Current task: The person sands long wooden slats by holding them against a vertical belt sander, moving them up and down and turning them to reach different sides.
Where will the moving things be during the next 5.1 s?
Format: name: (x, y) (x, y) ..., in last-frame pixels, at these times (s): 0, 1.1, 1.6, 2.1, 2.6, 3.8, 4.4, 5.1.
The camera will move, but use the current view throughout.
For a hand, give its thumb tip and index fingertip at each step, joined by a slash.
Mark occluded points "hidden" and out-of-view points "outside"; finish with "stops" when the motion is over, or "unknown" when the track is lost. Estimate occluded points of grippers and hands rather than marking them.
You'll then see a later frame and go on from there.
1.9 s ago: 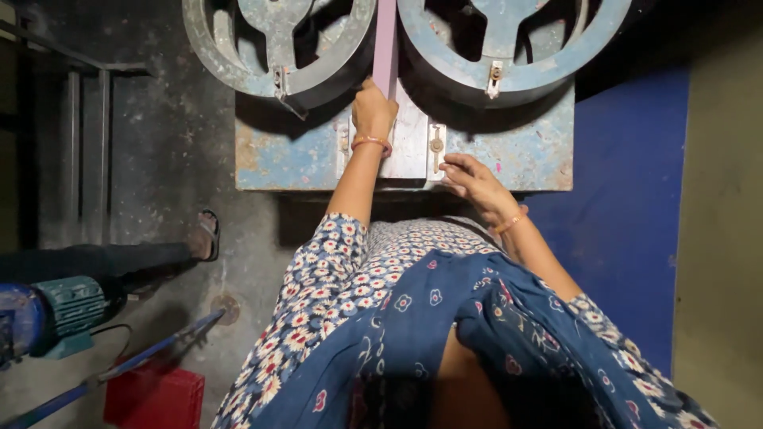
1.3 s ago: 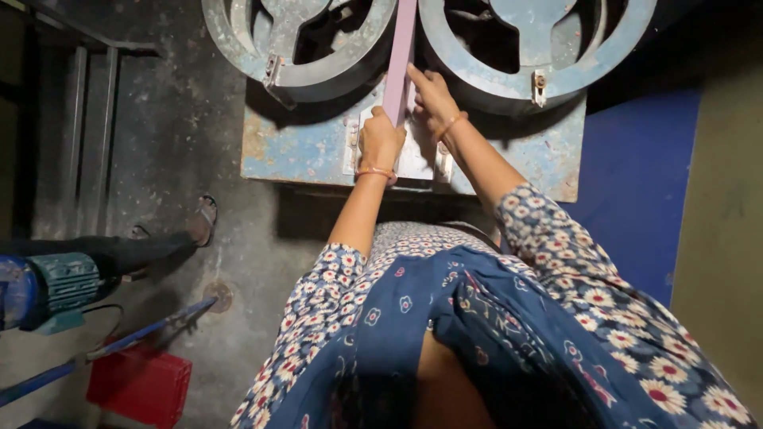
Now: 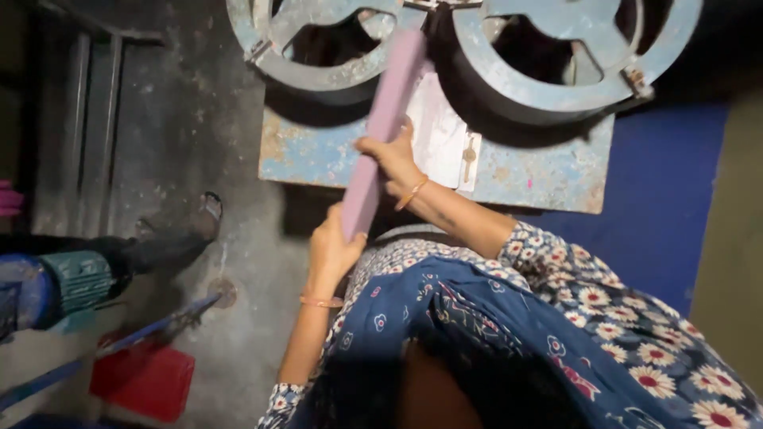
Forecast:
long pink slat: hidden (418, 80) (418, 14) (428, 1) (430, 11) (429, 4) (425, 20) (320, 61)
right hand: (359, 143)/(395, 113) (502, 207)/(493, 196) (574, 227)/(564, 215) (588, 206)/(581, 200) (542, 142)/(533, 137) (411, 3)/(428, 24) (407, 35)/(406, 43) (303, 107)/(339, 67)

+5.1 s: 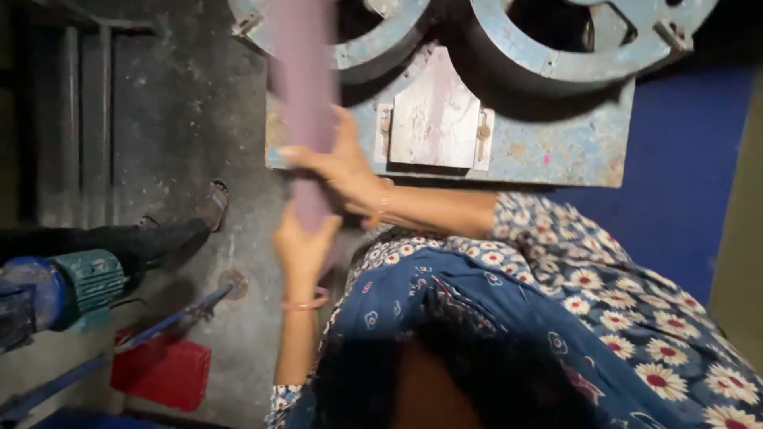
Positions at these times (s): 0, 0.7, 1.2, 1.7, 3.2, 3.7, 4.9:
long pink slat: (306, 101) (31, 202) hidden hidden hidden hidden hidden
long pink slat: hidden (430, 38) (430, 38) outside outside outside (165, 81)
left hand: (335, 216)/(298, 193) (17, 195)/outside (388, 63)/(366, 40) (441, 31)/(417, 17) (436, 70)/(422, 59) (438, 86)/(414, 76) (319, 160)/(286, 161)
right hand: (290, 158)/(328, 105) (456, 185)/(460, 163) (480, 185)/(485, 166) (560, 200)/(564, 186) (445, 19)/(451, 14) outside (268, 175)/(257, 59)

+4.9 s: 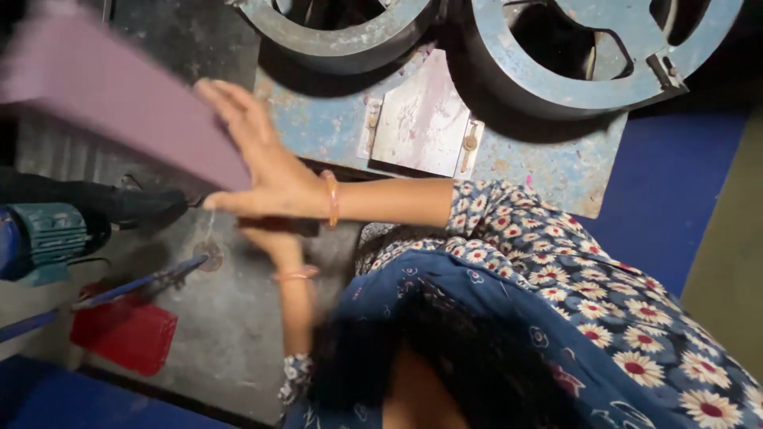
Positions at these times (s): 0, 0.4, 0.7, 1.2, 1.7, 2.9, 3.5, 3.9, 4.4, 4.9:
long pink slat: (125, 105) (70, 199) hidden hidden hidden hidden hidden hidden hidden hidden
long pink slat: hidden (446, 9) (446, 9) (446, 9) outside outside (424, 27) (424, 29) (424, 31) (232, 50)
left hand: (286, 183)/(254, 180) (68, 192)/(8, 196) unknown
right hand: (223, 202)/(223, 94) (399, 191)/(388, 169) (474, 167)/(472, 148) (486, 168)/(486, 152) (526, 188)/(526, 176) (456, 122)/(454, 114) (436, 9)/(436, 30) (414, 10)/(435, 19) (411, 35)/(427, 42) (242, 151)/(279, 46)

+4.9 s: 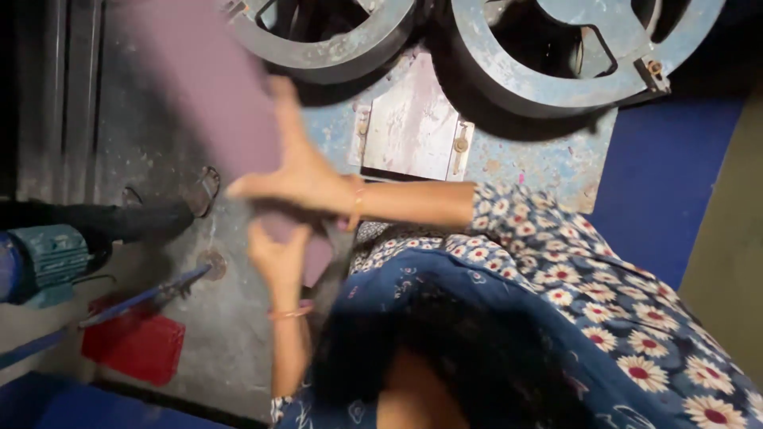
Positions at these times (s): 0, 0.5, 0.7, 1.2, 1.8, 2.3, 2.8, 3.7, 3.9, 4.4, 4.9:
long pink slat: (224, 107) (61, 234) hidden hidden hidden hidden hidden hidden hidden hidden hidden
long pink slat: hidden hidden (436, 43) (436, 43) (436, 43) (427, 43) (434, 12) outside outside (390, 26) (233, 85)
left hand: (307, 221)/(270, 208) (19, 229)/outside unknown
right hand: (237, 194)/(270, 83) (377, 201)/(364, 181) (441, 185)/(433, 169) (477, 184)/(471, 171) (519, 182)/(514, 172) (489, 166)/(482, 156) (489, 163)/(481, 154) outside/(421, 8) (413, 5)/(420, 15) (408, 40)/(411, 52) (323, 96)/(340, 60)

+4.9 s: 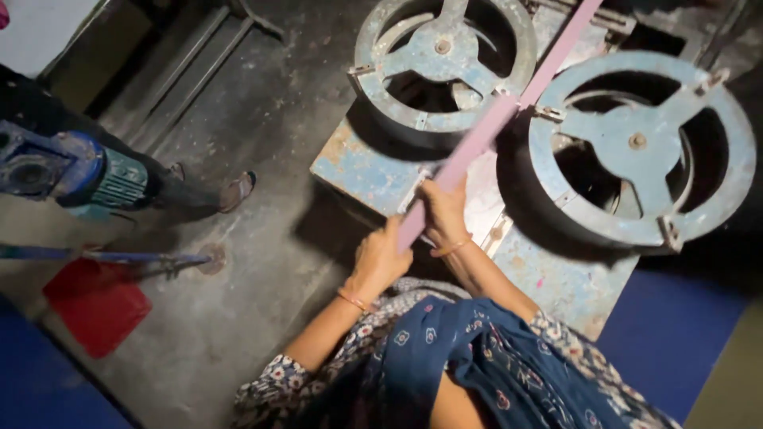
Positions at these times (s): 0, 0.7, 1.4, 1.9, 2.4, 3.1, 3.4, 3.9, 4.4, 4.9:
long pink slat: (455, 167) (48, 61) hidden hidden hidden hidden hidden hidden hidden hidden
long pink slat: (563, 45) (563, 45) (563, 45) (532, 105) (551, 64) (538, 83) (539, 99) (494, 146) (505, 157) (489, 160)
left hand: (406, 248)/(397, 223) (148, 136)/(114, 112) (390, 128)/(382, 114) (522, 159)/(503, 134) (502, 157)/(495, 141) (489, 173)/(481, 160) (485, 188)/(477, 175) (467, 203)/(455, 188) (466, 221)/(454, 205) (432, 241)/(425, 217)
right hand: (421, 185)/(442, 165) (435, 244)/(442, 227) (498, 311)/(507, 299) (543, 347)/(549, 337) (548, 301)/(553, 293) (524, 160)/(520, 167) (517, 139)/(511, 156) (489, 133)/(497, 144) (486, 154)/(493, 157) (458, 176)/(468, 166)

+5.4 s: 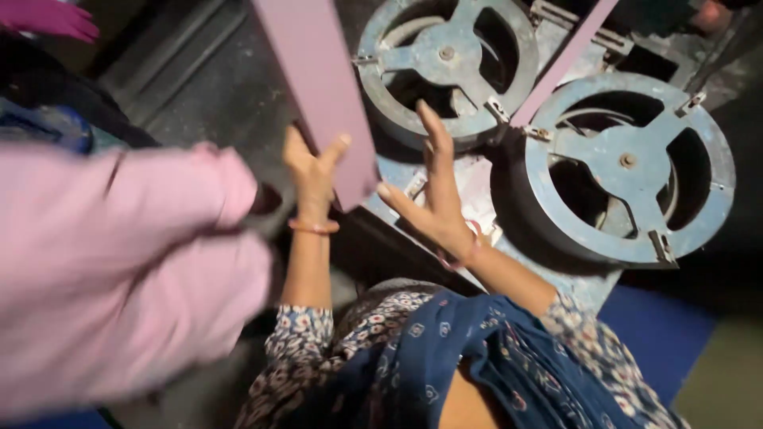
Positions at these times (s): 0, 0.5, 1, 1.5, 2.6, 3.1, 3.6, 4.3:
long pink slat: (312, 77) (51, 20) hidden hidden hidden hidden hidden hidden
long pink slat: (565, 62) (565, 62) (565, 62) (565, 62) (585, 131) (576, 155) (540, 180) (513, 184)
left hand: (342, 141)/(318, 124) (131, 69)/(92, 47) (85, 12)/outside (471, 133)/(461, 121) (455, 146)/(435, 130) (443, 175)/(421, 159) (458, 218)/(447, 198) (451, 243)/(439, 226)
right hand: (386, 191)/(430, 119) (530, 271)/(546, 254) (518, 282)/(532, 264) (514, 307)/(532, 292) (513, 320)/(525, 309) (483, 252)/(489, 236) (499, 188)/(488, 195) (471, 181)/(492, 192)

